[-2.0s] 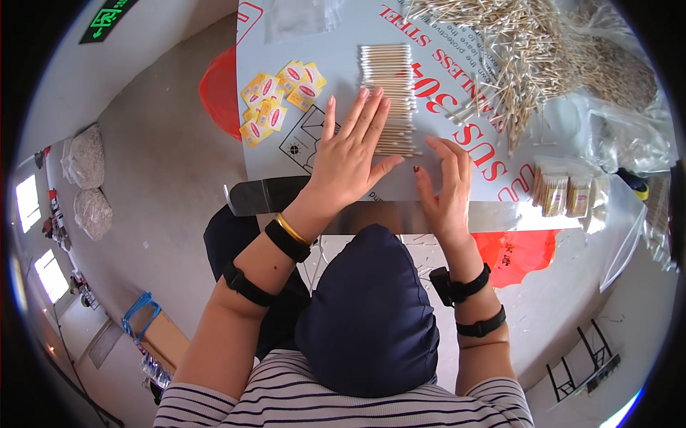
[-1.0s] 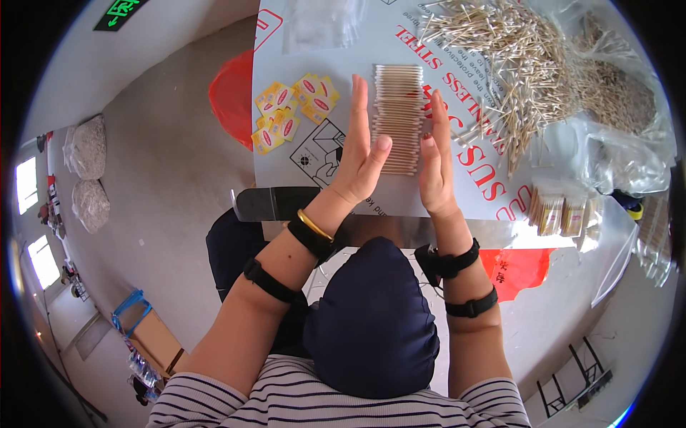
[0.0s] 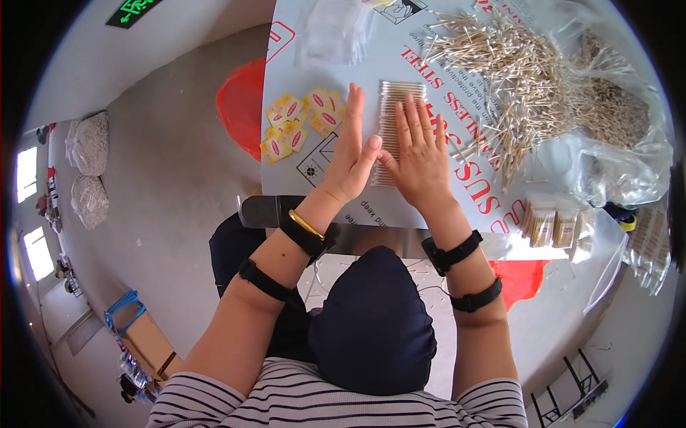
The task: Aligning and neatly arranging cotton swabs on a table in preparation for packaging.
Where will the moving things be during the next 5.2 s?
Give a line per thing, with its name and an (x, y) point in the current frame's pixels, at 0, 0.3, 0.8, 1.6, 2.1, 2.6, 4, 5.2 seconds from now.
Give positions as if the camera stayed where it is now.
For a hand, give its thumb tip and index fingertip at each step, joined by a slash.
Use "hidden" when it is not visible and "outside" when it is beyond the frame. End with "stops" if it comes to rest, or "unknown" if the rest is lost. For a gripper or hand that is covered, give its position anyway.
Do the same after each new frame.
wooden cotton swab: hidden hidden hidden (441, 204) (416, 212) (413, 220) stops
left hand: (379, 139)/(354, 88) (410, 143)/(400, 94) (426, 140)/(409, 82) (388, 177)/(387, 131) (397, 168)/(408, 131) (394, 164)/(404, 129) (406, 207)/(409, 153) (394, 183)/(393, 183)
right hand: (370, 151)/(401, 102) (396, 151)/(419, 109) (470, 176)/(477, 149) (433, 206)/(434, 201) (410, 215)/(411, 210) (409, 222)/(408, 218) (408, 222)/(409, 217) (421, 189)/(424, 181)

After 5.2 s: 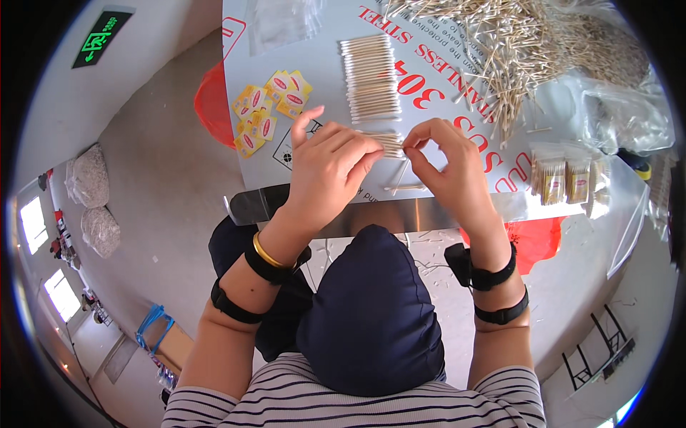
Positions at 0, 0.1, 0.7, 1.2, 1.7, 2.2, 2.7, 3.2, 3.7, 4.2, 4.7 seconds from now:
wooden cotton swab: (405, 187) (405, 187) (405, 187) (405, 187) (405, 187) (405, 186) (394, 176) (384, 166) (395, 158) stops
wooden cotton swab: (439, 174) (439, 174) (439, 174) (439, 174) (439, 174) (439, 174) (424, 171) (410, 169) (426, 174) (414, 182) (393, 173)
wooden cotton swab: (400, 175) (400, 175) (400, 175) (400, 175) (400, 175) (400, 175) (389, 175) (377, 174) (389, 165) stops
wooden cotton swab: (382, 153) (386, 156) (393, 197) (365, 181) (367, 133) (383, 125) (380, 120) (380, 120) (380, 120) hidden hidden
left hand: (376, 152)/(373, 152) (380, 158)/(376, 159) (400, 203)/(397, 207) (380, 184)/(378, 179) (361, 137)/(361, 134) (361, 126)/(363, 125) (362, 158)/(362, 131) (358, 180)/(358, 160) (381, 174)/(375, 142) (389, 166)/(384, 136) (360, 189)/(360, 177)
right hand: (407, 154)/(409, 144) (406, 162)/(407, 151) (429, 191)/(423, 188) (477, 228)/(477, 226) (429, 201)/(431, 198) (424, 192)/(426, 189) (404, 170)/(402, 167) (403, 168)/(406, 163) (433, 162)/(430, 155) (424, 185)/(426, 178) (415, 180)/(416, 171)

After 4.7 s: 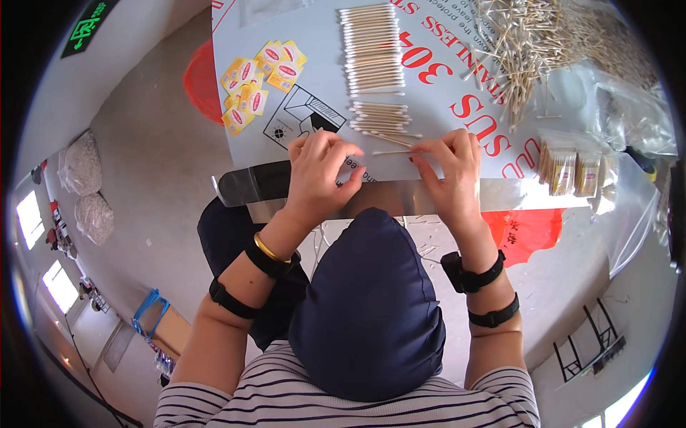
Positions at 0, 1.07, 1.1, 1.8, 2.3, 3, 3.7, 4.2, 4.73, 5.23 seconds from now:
wooden cotton swab: (394, 152) (393, 179) (393, 179) (382, 149) (379, 132) hidden hidden hidden hidden hidden
left hand: (357, 169)/(357, 155) (382, 185)/(374, 182) (382, 185)/(375, 182) (365, 183)/(357, 160) (379, 134)/(366, 69) (366, 121)/(329, 60) (338, 118)/(310, 70) (343, 119)/(318, 72) (334, 122)/(317, 77) (317, 134)/(304, 94)
right hand: (417, 161)/(418, 151) (411, 183)/(407, 176) (411, 183)/(408, 175) (396, 157)/(398, 145) (438, 158)/(441, 140) (387, 124)/(413, 69) (333, 115)/(366, 52) (339, 116)/(367, 55) (332, 80)/(360, 20) (339, 111)/(364, 49)

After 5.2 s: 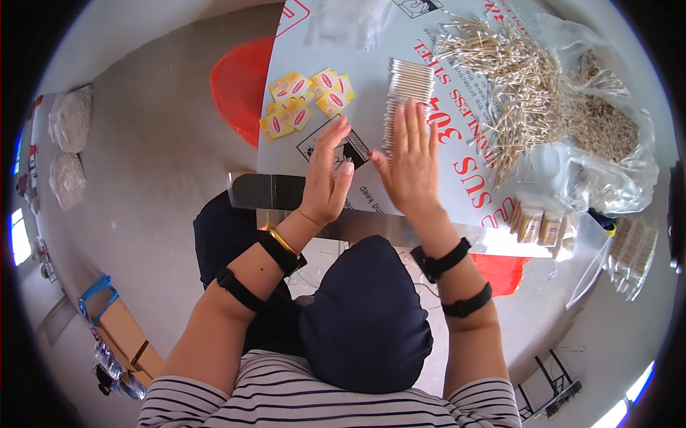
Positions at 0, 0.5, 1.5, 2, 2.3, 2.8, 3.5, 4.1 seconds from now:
right hand: (366, 147)/(402, 102) (361, 148)/(383, 105) (365, 211)/(391, 167) (369, 208)/(390, 162) (378, 207)/(398, 165) unknown

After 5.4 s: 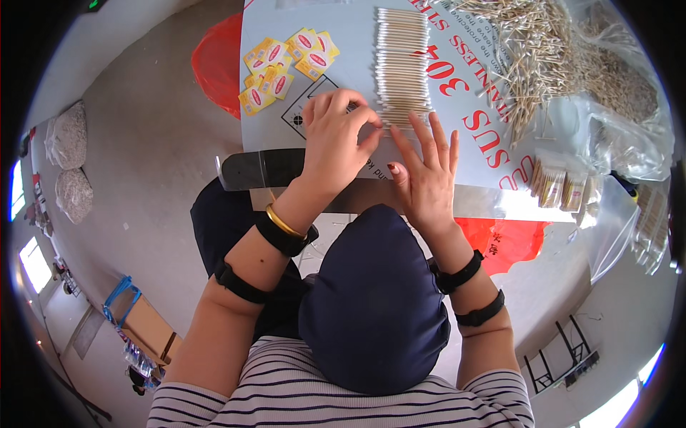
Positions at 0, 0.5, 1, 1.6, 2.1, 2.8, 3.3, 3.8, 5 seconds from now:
wooden cotton swab: (401, 127) (397, 137) (389, 148) (376, 135) (380, 131) (396, 133) (394, 133) (399, 132) hidden
wooden cotton swab: hidden (404, 139) (416, 153) (488, 247) hidden hidden hidden hidden hidden
wooden cotton swab: hidden hidden hidden hidden (523, 138) (424, 158) (413, 125) (414, 129) hidden
left hand: (374, 131)/(373, 125) (374, 133)/(371, 129) (383, 152)/(382, 149) (357, 144)/(357, 134) (369, 130)/(371, 126) (383, 136)/(388, 122) (385, 148)/(387, 124) (387, 144)/(393, 114) (393, 139)/(397, 85)
right hand: (384, 163)/(394, 127) (402, 151)/(404, 129) (407, 155)/(413, 151) (485, 245)/(490, 244) (514, 160)/(520, 143) (424, 163)/(428, 155) (436, 128)/(439, 118) (437, 141)/(438, 130) (472, 143)/(479, 141)

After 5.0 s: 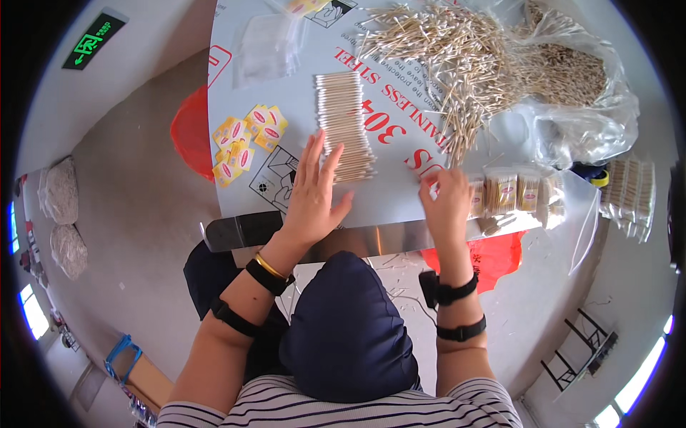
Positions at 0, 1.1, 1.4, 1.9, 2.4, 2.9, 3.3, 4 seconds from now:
wooden cotton swab: hidden (423, 121) (408, 186) (363, 206) (362, 200) (352, 201) stops
left hand: (347, 191)/(339, 144) (341, 186)/(333, 148) (343, 194)/(337, 150) (322, 195)/(316, 160) (318, 192)/(316, 187) (324, 189)/(326, 182) (331, 188)/(332, 180) (330, 193)/(331, 188)
right hand: (421, 179)/(428, 176) (423, 125)/(425, 119) (408, 186)/(411, 182) (365, 223)/(367, 217) (372, 224)/(370, 219) (362, 221)/(359, 213) (364, 215)/(366, 210) (361, 202)/(366, 195)

